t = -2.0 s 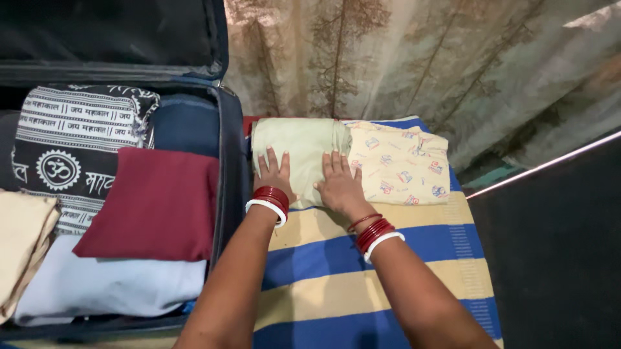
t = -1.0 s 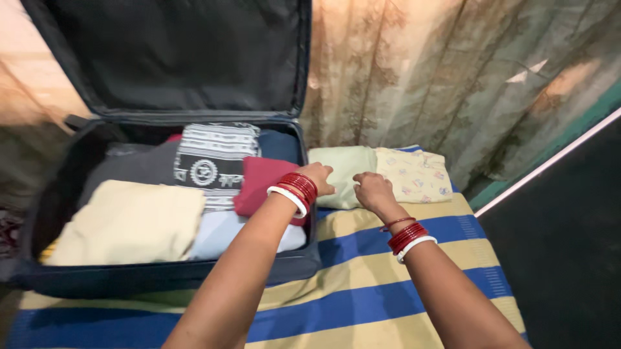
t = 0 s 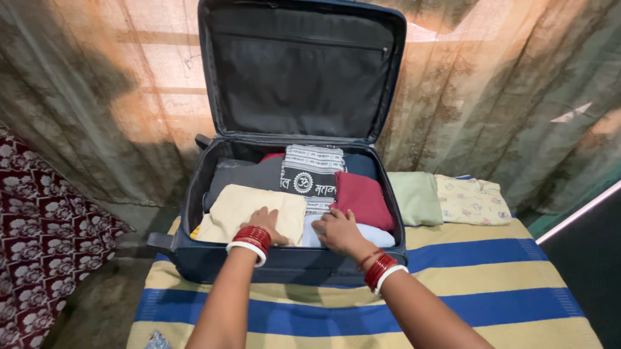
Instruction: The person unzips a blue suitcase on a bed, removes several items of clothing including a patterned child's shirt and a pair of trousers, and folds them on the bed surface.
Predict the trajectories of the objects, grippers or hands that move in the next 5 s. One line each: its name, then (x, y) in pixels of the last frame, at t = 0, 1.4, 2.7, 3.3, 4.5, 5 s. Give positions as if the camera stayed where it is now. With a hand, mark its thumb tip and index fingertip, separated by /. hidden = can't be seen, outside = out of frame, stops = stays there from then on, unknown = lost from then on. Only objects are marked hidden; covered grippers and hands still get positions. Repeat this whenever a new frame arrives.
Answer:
cream child's shirt with teddy bear print: (252, 210) (266, 216) (330, 132) (312, 147) (313, 143) (322, 135)
left hand: (288, 245)/(275, 214) (272, 210)/(265, 222) (294, 124)/(298, 100) (280, 51)/(281, 52) (300, 57)/(318, 50) (297, 25)/(292, 13)
right hand: (318, 233)/(314, 226) (321, 234)/(315, 221) (358, 79)/(348, 76) (365, 80)/(370, 48) (325, 74)/(321, 67) (367, 51)/(363, 55)

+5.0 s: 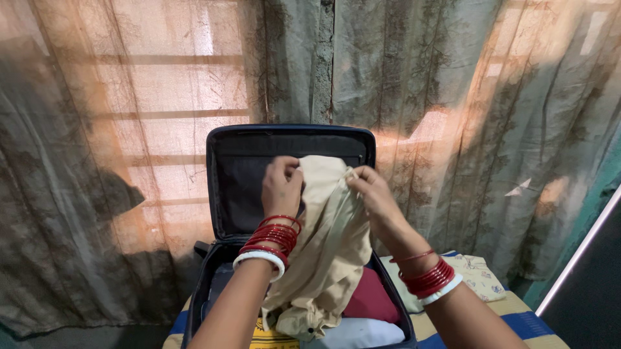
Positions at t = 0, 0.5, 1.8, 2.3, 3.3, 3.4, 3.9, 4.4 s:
cream child's shirt with teddy bear print: (322, 242) (335, 237) (332, 246) (332, 241) (336, 187) (333, 174) (338, 217) (338, 221)
left hand: (299, 168)/(294, 161) (348, 167)/(335, 148) (330, 192)/(333, 169) (344, 190)/(354, 167) (327, 66)/(331, 53) (307, 41)/(312, 34) (262, 85)/(260, 83) (256, 100)/(254, 112)
right hand: (349, 181)/(346, 183) (352, 156)/(341, 154) (347, 193)/(342, 174) (351, 169)/(345, 171) (394, 61)/(387, 65) (416, 42)/(406, 47) (397, 102)/(395, 104) (417, 116)/(408, 113)

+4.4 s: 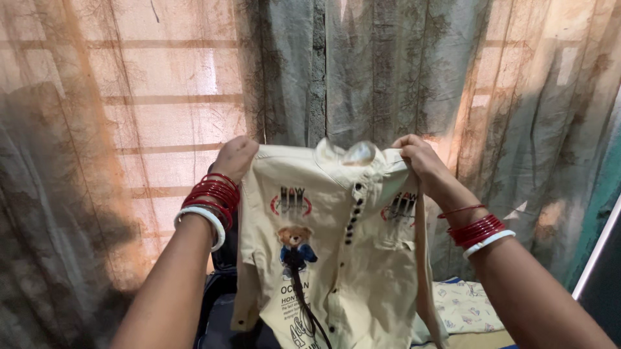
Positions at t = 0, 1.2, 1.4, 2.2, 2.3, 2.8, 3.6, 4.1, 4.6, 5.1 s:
cream child's shirt with teddy bear print: (335, 254) (329, 251) (332, 253) (328, 252) (326, 251) (325, 253) (325, 251) (297, 222) (274, 229) (280, 229)
left hand: (254, 144)/(253, 155) (283, 174)/(279, 175) (282, 172)/(281, 170) (304, 163)/(291, 167) (316, 161)/(307, 164) (328, 157)/(317, 155) (325, 164)/(299, 147) (314, 94)/(311, 92) (279, 101)/(268, 98) (276, 114)/(265, 109)
right hand: (401, 152)/(393, 150) (374, 149)/(374, 154) (369, 150)/(365, 155) (355, 158)/(362, 158) (348, 160)/(353, 161) (336, 164)/(330, 162) (336, 164)/(322, 155) (332, 148)/(338, 116) (310, 167)/(304, 165) (297, 182)/(304, 177)

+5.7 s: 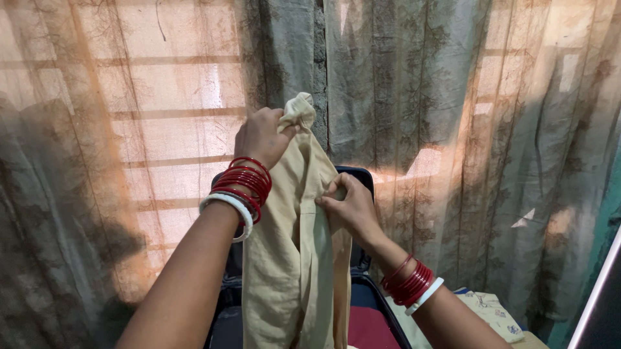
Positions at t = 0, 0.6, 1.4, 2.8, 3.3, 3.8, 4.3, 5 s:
cream child's shirt with teddy bear print: (294, 238) (289, 243) (302, 243) (335, 220) (327, 228) (345, 241) (337, 254) (337, 260)
left hand: (297, 127)/(288, 125) (296, 116)/(290, 115) (285, 141)/(280, 157) (317, 83)/(331, 98) (348, 98)/(342, 79) (331, 183)/(338, 183) (323, 171)/(334, 170) (292, 153)/(301, 157)
right hand: (319, 199)/(330, 195) (300, 215)/(312, 204) (356, 172)/(350, 172) (337, 135)/(334, 140) (356, 131)/(345, 133) (378, 143)/(362, 144) (375, 161)/(359, 146) (395, 183)/(347, 186)

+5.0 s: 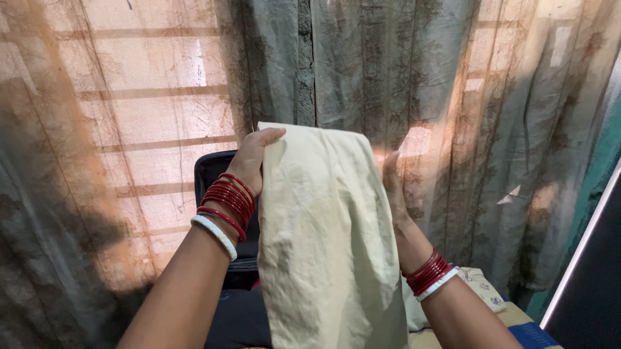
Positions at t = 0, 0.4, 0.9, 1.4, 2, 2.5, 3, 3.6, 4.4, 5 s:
cream child's shirt with teddy bear print: (328, 238) (313, 256) (319, 259) (317, 257) (318, 262) (325, 264) (328, 271) (332, 274) (332, 297) (321, 288)
left hand: (281, 130)/(290, 134) (275, 167)/(272, 177) (285, 194)/(298, 204) (301, 196)/(304, 191) (304, 196)/(312, 195) (278, 194)/(287, 191) (277, 214)/(278, 219) (295, 218)/(278, 197) (315, 256)/(312, 252) (311, 248)/(317, 253)
right hand: (387, 159)/(338, 163) (335, 204)/(322, 207) (346, 194)/(332, 193) (346, 198)/(334, 195) (338, 190)/(336, 172) (388, 192)/(348, 198) (353, 221)/(338, 227) (352, 219)/(341, 223) (348, 226)/(353, 236) (350, 217)/(353, 207)

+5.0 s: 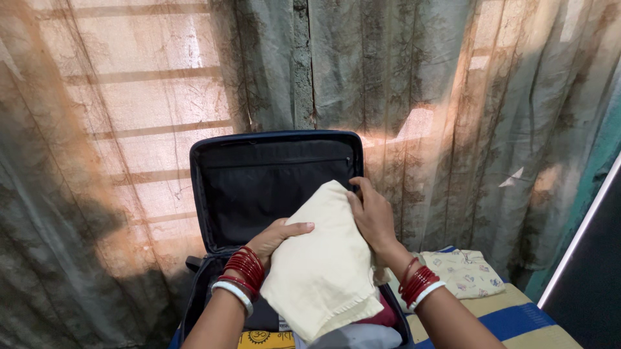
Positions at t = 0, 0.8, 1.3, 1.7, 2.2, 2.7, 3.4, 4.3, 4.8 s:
cream child's shirt with teddy bear print: (322, 264) (319, 238) (339, 242) (328, 224) (357, 232) (355, 253) (368, 263) (375, 265) (392, 251)
left hand: (311, 225)/(317, 230) (291, 223)/(301, 222) (310, 235)/(307, 235) (295, 223)/(316, 219) (307, 239)/(332, 225) (312, 245)/(335, 232) (310, 240)/(335, 234) (336, 232)/(345, 230) (350, 227)/(365, 224)
right hand: (351, 193)/(353, 184) (345, 216)/(329, 220) (341, 222)/(347, 200) (320, 256)/(323, 216) (368, 251)/(364, 225) (372, 248)/(361, 245) (396, 243)/(382, 238) (408, 237)/(385, 242) (420, 239)/(397, 238)

